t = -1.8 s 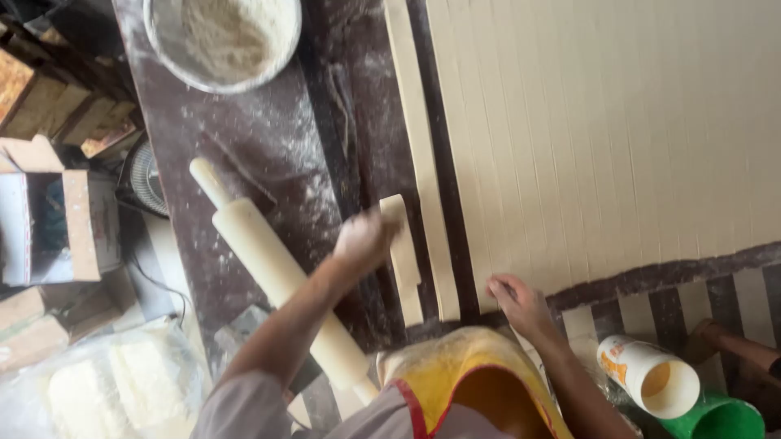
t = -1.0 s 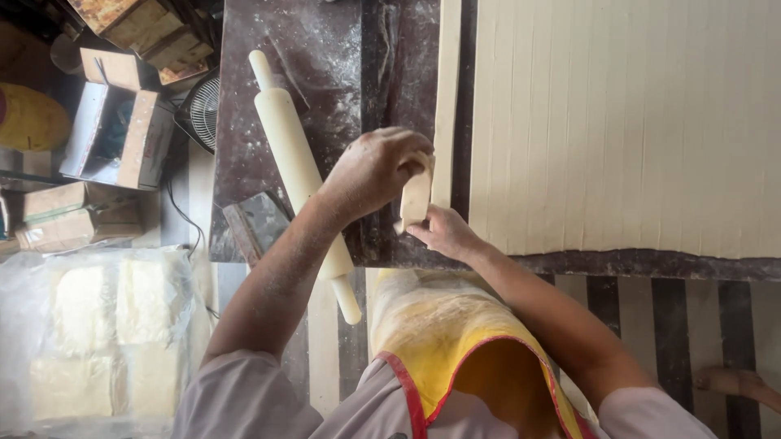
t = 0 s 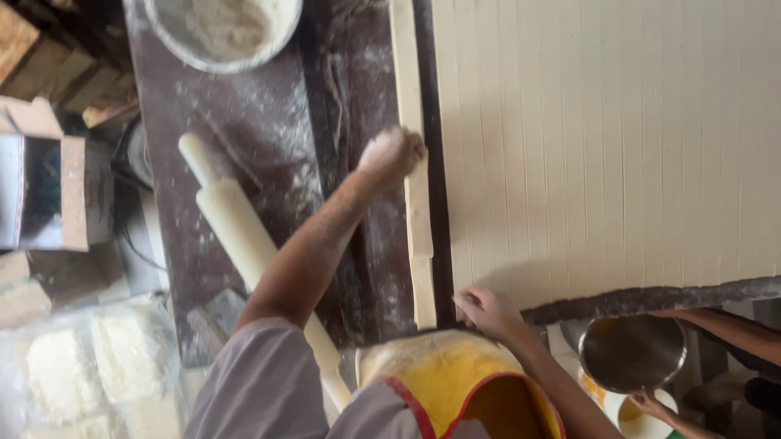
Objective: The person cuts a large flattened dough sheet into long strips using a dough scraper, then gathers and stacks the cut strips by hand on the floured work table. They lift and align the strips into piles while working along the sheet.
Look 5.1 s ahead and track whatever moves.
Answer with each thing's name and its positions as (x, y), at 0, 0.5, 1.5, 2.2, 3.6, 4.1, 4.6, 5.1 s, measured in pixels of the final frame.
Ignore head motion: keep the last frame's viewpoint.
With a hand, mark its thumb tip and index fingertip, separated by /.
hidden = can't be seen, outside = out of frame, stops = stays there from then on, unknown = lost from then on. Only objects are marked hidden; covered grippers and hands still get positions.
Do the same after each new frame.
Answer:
long pale dough strip: (417, 201) (385, 175) (385, 175) hidden hidden hidden hidden hidden
long pale dough strip: (454, 140) (429, 184) (431, 247) (407, 248) (381, 173) (381, 173) (381, 173) hidden
long pale dough strip: (473, 140) (473, 140) (473, 140) (473, 140) (440, 170) (451, 239) (474, 280) (409, 274)
left hand: (421, 149)/(419, 151) (415, 15)/(420, 11) (451, 235)/(442, 232) (412, 225)/(412, 221) (436, 198)/(442, 193) (451, 186)/(447, 187) (474, 250)/(473, 241) (415, 238)/(412, 231)
right hand: (457, 298)/(459, 301) (488, 298)/(484, 300) (478, 298)/(476, 284) (420, 313)/(423, 319) (493, 291)/(487, 287) (485, 300)/(479, 294) (484, 287)/(491, 261) (410, 314)/(406, 311)

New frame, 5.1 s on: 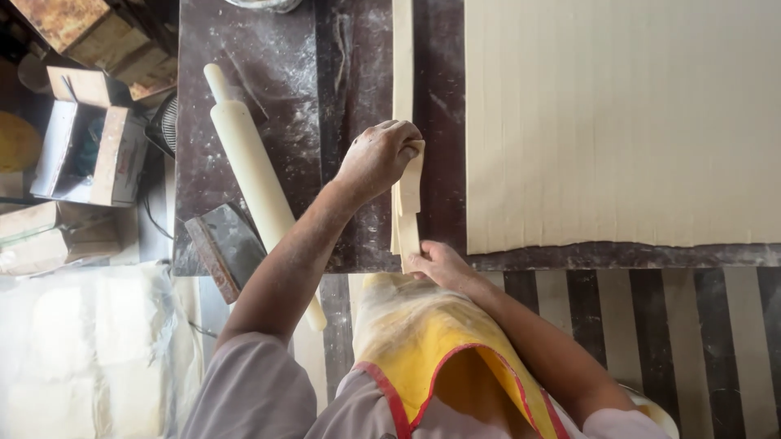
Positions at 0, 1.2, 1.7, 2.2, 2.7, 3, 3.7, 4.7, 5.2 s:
long pale dough strip: (410, 195) (405, 103) (409, 102) (400, 98) (397, 122) (389, 105) (389, 105) (389, 105) hidden
long pale dough strip: (476, 116) (476, 116) (476, 116) (476, 116) (476, 116) (476, 116) (455, 128) (464, 192) (389, 170)
left hand: (417, 145)/(415, 141) outside (423, 207)/(395, 166) (410, 236)/(377, 195) (411, 49)/(382, 1) outside (463, 156)/(460, 162) (478, 161)/(481, 147) (398, 105)/(394, 105)
right hand: (410, 253)/(407, 254) (427, 175)/(430, 177) (431, 183)/(433, 184) (505, 256)/(497, 252) (554, 282)/(549, 276) (542, 317)/(539, 315) (526, 275)/(521, 272) (460, 221)/(471, 185) (394, 232)/(389, 240)

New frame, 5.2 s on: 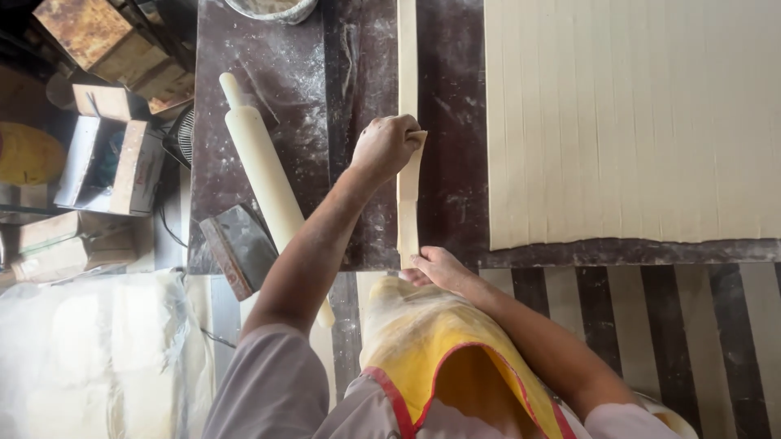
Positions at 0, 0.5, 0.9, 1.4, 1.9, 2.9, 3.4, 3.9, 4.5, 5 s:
long pale dough strip: (409, 195) (414, 168) (410, 115) (413, 134) (413, 134) hidden hidden hidden hidden hidden
long pale dough strip: (497, 116) (497, 116) (497, 116) (496, 113) (499, 179) (426, 212) (417, 175) (412, 119) (408, 105) (393, 130)
left hand: (420, 135)/(417, 134) (424, 119)/(416, 121) outside (500, 3)/(493, 4) (498, 139)/(497, 140) (441, 154)/(438, 149) (421, 128)/(422, 126) outside (429, 177)/(395, 139) (407, 258)/(375, 224)
right hand: (412, 255)/(407, 262) (448, 192)/(455, 199) (446, 200)/(452, 202) (443, 195)/(449, 195) (444, 211)/(449, 210) (422, 267)/(417, 270) (455, 214)/(465, 222) (465, 184)/(473, 185) (457, 180)/(464, 183) (479, 272)/(477, 267)

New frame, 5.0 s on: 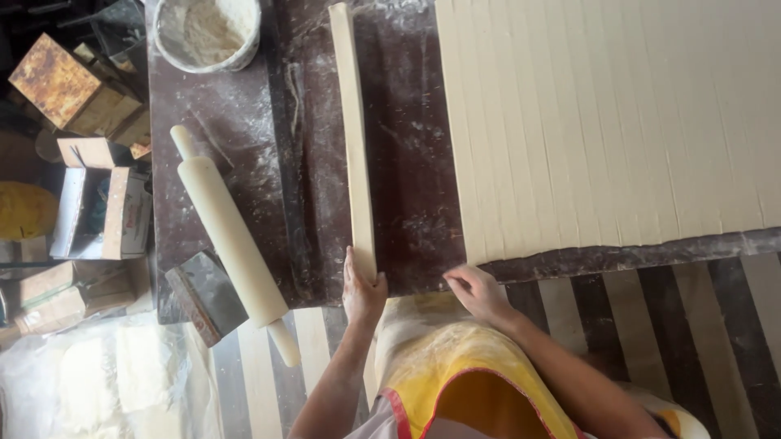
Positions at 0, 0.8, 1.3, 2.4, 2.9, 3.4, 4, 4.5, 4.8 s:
long pale dough strip: (356, 152) (360, 123) (360, 123) (360, 123) (360, 123) (360, 123) (360, 123) hidden hidden
long pale dough strip: (460, 128) (455, 145) (455, 133) (510, 207) (431, 213) (453, 210) (423, 193) (372, 203) (376, 188)
left hand: (381, 274)/(345, 245) (453, 24)/outside (456, 162)/(458, 170) (519, 194)/(520, 180) unknown
right hand: (450, 281)/(448, 276) (534, 321)/(534, 320) (559, 333)/(556, 333) (539, 254)/(556, 233) (462, 258)/(450, 252) (490, 260)/(478, 257) (435, 248)/(431, 249) (381, 254)/(389, 271) (377, 247)/(394, 267)

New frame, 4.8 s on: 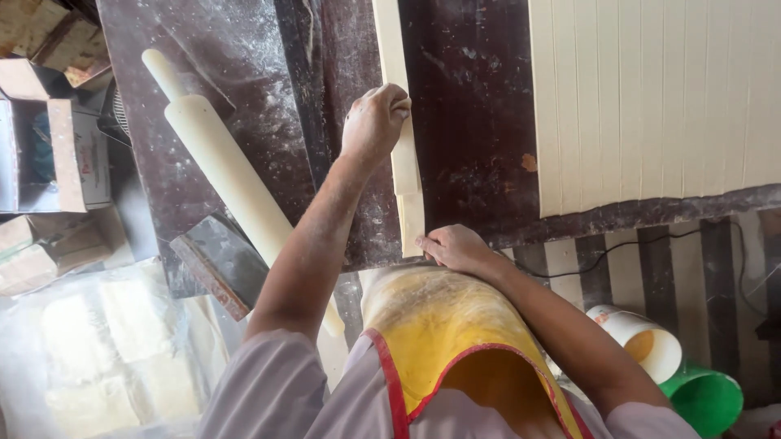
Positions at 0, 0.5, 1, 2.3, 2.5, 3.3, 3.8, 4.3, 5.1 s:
long pale dough strip: (406, 171) (402, 145) (383, 111) (316, 41) (317, 54) (300, 71) stops
long pale dough strip: (566, 91) (566, 91) (566, 91) (566, 91) (566, 91) (478, 73) (468, 79) (493, 151) (579, 187)
left hand: (405, 107)/(402, 100) (408, 48)/(405, 45) outside (403, 228)/(363, 190) (418, 213)/(361, 179) outside outside (497, 100)/(492, 103) (604, 150)/(598, 144)
right hand: (418, 241)/(434, 259) (475, 145)/(485, 152) (470, 141)/(478, 143) (559, 239)/(550, 235) (595, 234)/(587, 228) (591, 240)/(585, 236) (590, 216)/(583, 212) (609, 217)/(600, 209) (523, 213)/(513, 206)

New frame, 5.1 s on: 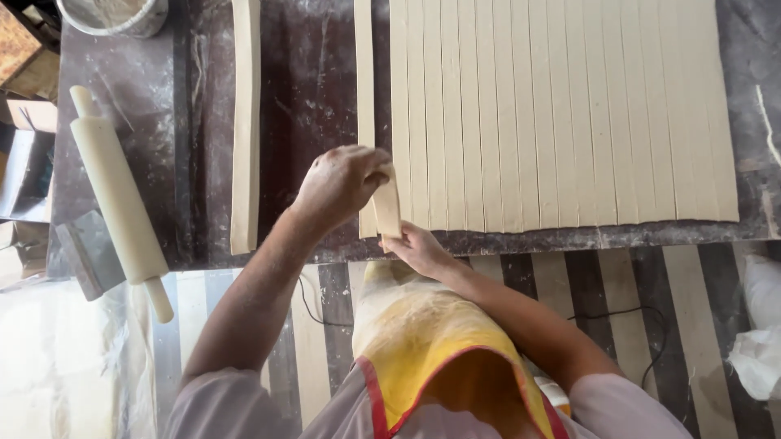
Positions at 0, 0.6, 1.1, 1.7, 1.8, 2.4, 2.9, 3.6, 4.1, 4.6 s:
long pale dough strip: (387, 205) (411, 170) (411, 77) (412, 94) (412, 94) (412, 94) (412, 94) hidden hidden hidden
long pale dough strip: (434, 104) (434, 104) (434, 104) (427, 47) (428, 115) (439, 185) (431, 194) (420, 142) (417, 67) (417, 67)
long pale dough strip: (399, 104) (399, 104) (399, 104) (399, 104) (399, 104) (399, 104) (399, 104) (399, 104) (407, 120) (403, 133)
left hand: (387, 171)/(387, 167) (417, 136)/(415, 140) (419, 23)/(422, 24) (432, 87)/(434, 84) (429, 157)/(428, 158) (438, 148)/(432, 148) (427, 159)/(429, 163) (431, 115)/(427, 117) (413, 5)/outside (408, 159)/(409, 163)
right hand: (386, 241)/(384, 236) (416, 228)/(425, 253) (480, 236)/(476, 246) (485, 254)/(481, 259) (486, 245)/(483, 249) (483, 240)/(478, 240) (423, 227)/(423, 209) (444, 229)/(452, 244) (488, 245)/(482, 252) (482, 229)/(477, 232)

